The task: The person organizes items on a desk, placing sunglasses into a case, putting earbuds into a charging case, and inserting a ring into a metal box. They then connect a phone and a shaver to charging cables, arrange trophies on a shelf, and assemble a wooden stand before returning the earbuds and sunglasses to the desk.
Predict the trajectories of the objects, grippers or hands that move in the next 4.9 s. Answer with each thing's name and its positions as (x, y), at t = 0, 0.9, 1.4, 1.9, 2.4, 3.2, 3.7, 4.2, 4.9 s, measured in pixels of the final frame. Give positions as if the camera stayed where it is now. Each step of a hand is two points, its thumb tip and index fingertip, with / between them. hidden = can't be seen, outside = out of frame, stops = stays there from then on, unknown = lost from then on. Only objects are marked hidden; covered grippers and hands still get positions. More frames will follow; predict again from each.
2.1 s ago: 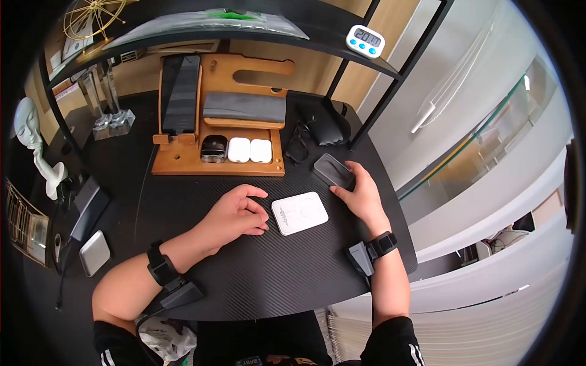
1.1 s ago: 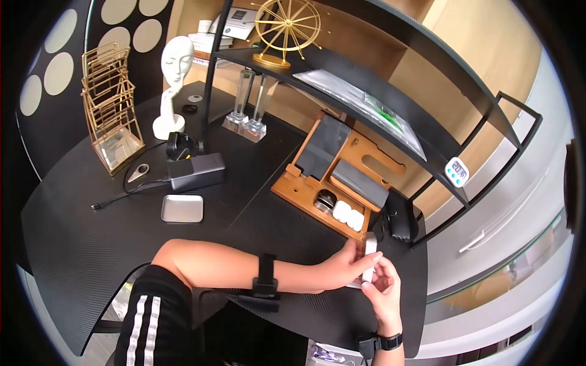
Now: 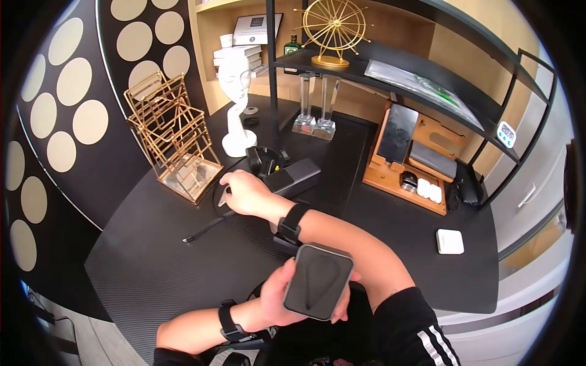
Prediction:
metal box base with black foam insert: (318, 282) (313, 304) (327, 299) (362, 223) (423, 203) (421, 227) (421, 215) stops
teardrop-shaped metal ring: (224, 197) (235, 177) (243, 163) (400, 173) (454, 199) (435, 218) (434, 220) (433, 216) (429, 217)
left hand: (282, 250)/(357, 271) (255, 269)/(353, 288) (294, 271)/(366, 289) (340, 197)/(386, 215) (414, 187)/(435, 197) (413, 197)/(427, 222) (405, 190)/(417, 207) (414, 201)/(418, 206) (414, 205)/(418, 208)
right hand: (229, 198)/(225, 183) (230, 200)/(230, 194) (238, 159)/(243, 166) (413, 175)/(399, 174) (459, 202)/(452, 194) (441, 216)/(432, 216) (435, 222)/(433, 219) (445, 214)/(439, 208) (445, 216)/(442, 205)

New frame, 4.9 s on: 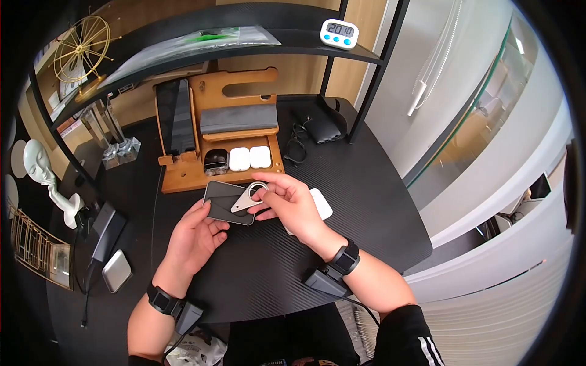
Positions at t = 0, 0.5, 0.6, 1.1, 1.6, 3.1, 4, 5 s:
teardrop-shaped metal ring: (249, 198) (240, 190) (238, 197) (236, 203) (236, 207) (235, 208) (231, 207) (222, 202)
left hand: (205, 202)/(215, 202) (210, 210)/(219, 196) (211, 210)/(220, 195) (208, 210)/(215, 197) (214, 213)/(222, 202) (219, 215)/(224, 203) (234, 218)/(238, 214) (220, 206)/(228, 208)
right hand: (260, 193)/(251, 180) (254, 197)/(249, 183) (252, 203)/(247, 184) (245, 216)/(246, 195) (245, 220)/(249, 197) (251, 204)/(249, 179) (242, 217)/(248, 209) (224, 195)/(220, 186)

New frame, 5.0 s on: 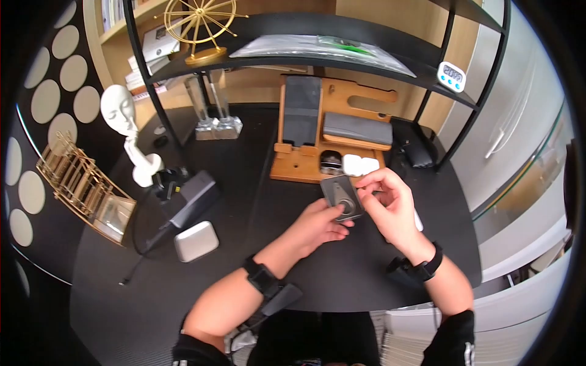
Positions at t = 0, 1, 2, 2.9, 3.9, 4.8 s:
metal box base with black foam insert: (342, 199) (344, 202) (333, 193) (334, 184) (347, 205) (344, 212)
silver metal box lid: (197, 241) (188, 256) (336, 153) (344, 189) (350, 204) (344, 211)
left hand: (342, 203)/(344, 206) (343, 206)/(348, 209) (324, 186)/(337, 187) (319, 186)/(343, 183) (343, 196)/(352, 191) (333, 195)/(346, 197)
right hand: (360, 194)/(360, 185) (201, 260)/(185, 245) (333, 163)/(358, 136) (335, 207)/(353, 186) (346, 194)/(357, 170) (350, 189)/(339, 194)

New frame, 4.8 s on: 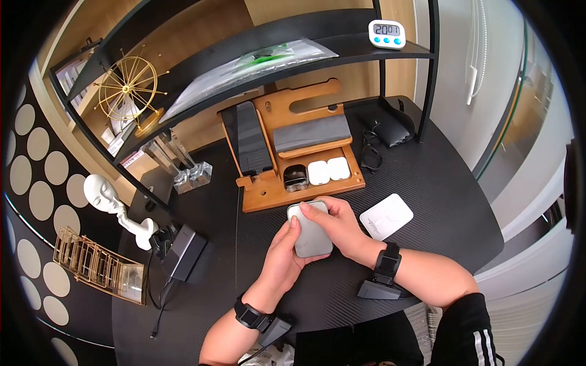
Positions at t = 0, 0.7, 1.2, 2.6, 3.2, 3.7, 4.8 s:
metal box base with black foam insert: (309, 231) (294, 223) (295, 223) (308, 233) (311, 261) stops
silver metal box lid: (309, 229) (292, 221) (293, 221) (307, 231) (311, 259) stops
white magnetic power bank: (385, 217) (385, 217) (385, 217) (385, 217) (379, 223) (371, 222) (337, 243)
left hand: (291, 218)/(311, 212) (279, 215)/(299, 209) (288, 217)/(298, 210) (300, 225)/(299, 210) (299, 226)/(306, 220) (296, 223)/(301, 222) (329, 264)/(328, 234)
right hand: (305, 207)/(299, 213) (296, 218)/(291, 220) (297, 217)/(291, 217) (305, 222)/(304, 209) (371, 228)/(367, 197) (379, 242)/(380, 209) (364, 167)/(370, 158)

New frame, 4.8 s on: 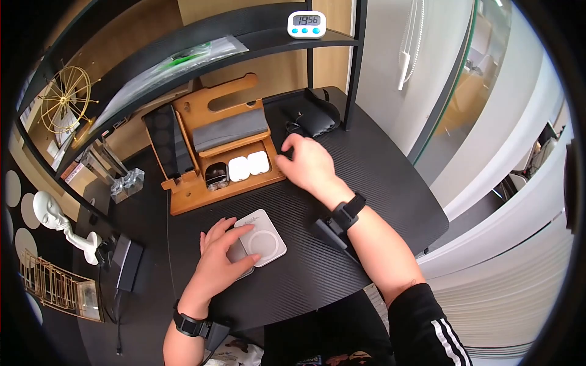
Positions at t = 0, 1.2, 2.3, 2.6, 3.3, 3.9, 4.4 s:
black-framed glasses: (291, 137) (233, 127) (184, 234) (186, 233) (181, 235) (180, 231) (189, 238)
black leather glasses case: (315, 114) (315, 114) (307, 111) (309, 118) (190, 196) (188, 208) (189, 190)
left hand: (255, 260)/(250, 230) (192, 225)/(185, 193) (201, 223)/(208, 223) (204, 225)/(211, 223) (201, 226)/(205, 210) (221, 231)/(210, 224) (219, 229)/(224, 206)
right hand: (282, 159)/(289, 150) (271, 133)/(283, 132) (311, 131)/(327, 116) (317, 132)/(330, 110) (250, 230)/(238, 233) (235, 262)/(223, 262) (232, 250)/(221, 229)

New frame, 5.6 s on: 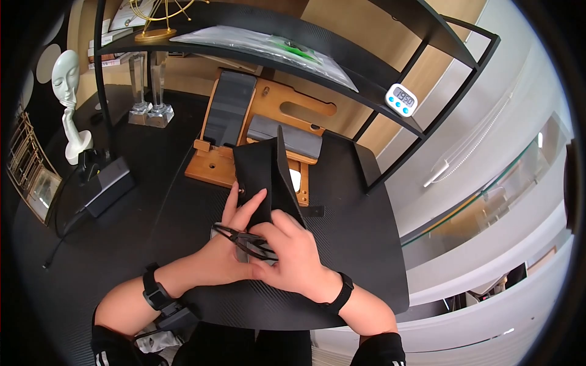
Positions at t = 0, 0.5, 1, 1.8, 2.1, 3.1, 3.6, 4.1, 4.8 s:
black-framed glasses: (245, 242) (257, 271) (285, 219) (308, 194) (322, 198) (314, 201) (274, 219) (281, 212) (265, 221)
black leather glasses case: (266, 181) (250, 182) (242, 181) (250, 182) (253, 184) (261, 190) (259, 186) (258, 188) (256, 214)
left hand: (273, 273)/(265, 197) (227, 197)/(226, 174) (237, 210)/(217, 174) (247, 213)/(220, 174) (247, 216)/(222, 175) (253, 220)/(226, 177) (250, 215)/(224, 176) (247, 213)/(229, 179) (249, 219)/(236, 184)
right hand: (258, 255)/(258, 235) (272, 261)/(273, 254) (280, 223)/(275, 219) (314, 183)/(286, 179) (333, 183)/(293, 176) (336, 189)/(301, 181) (290, 221)/(283, 200) (294, 216)/(273, 215) (282, 217)/(263, 208)

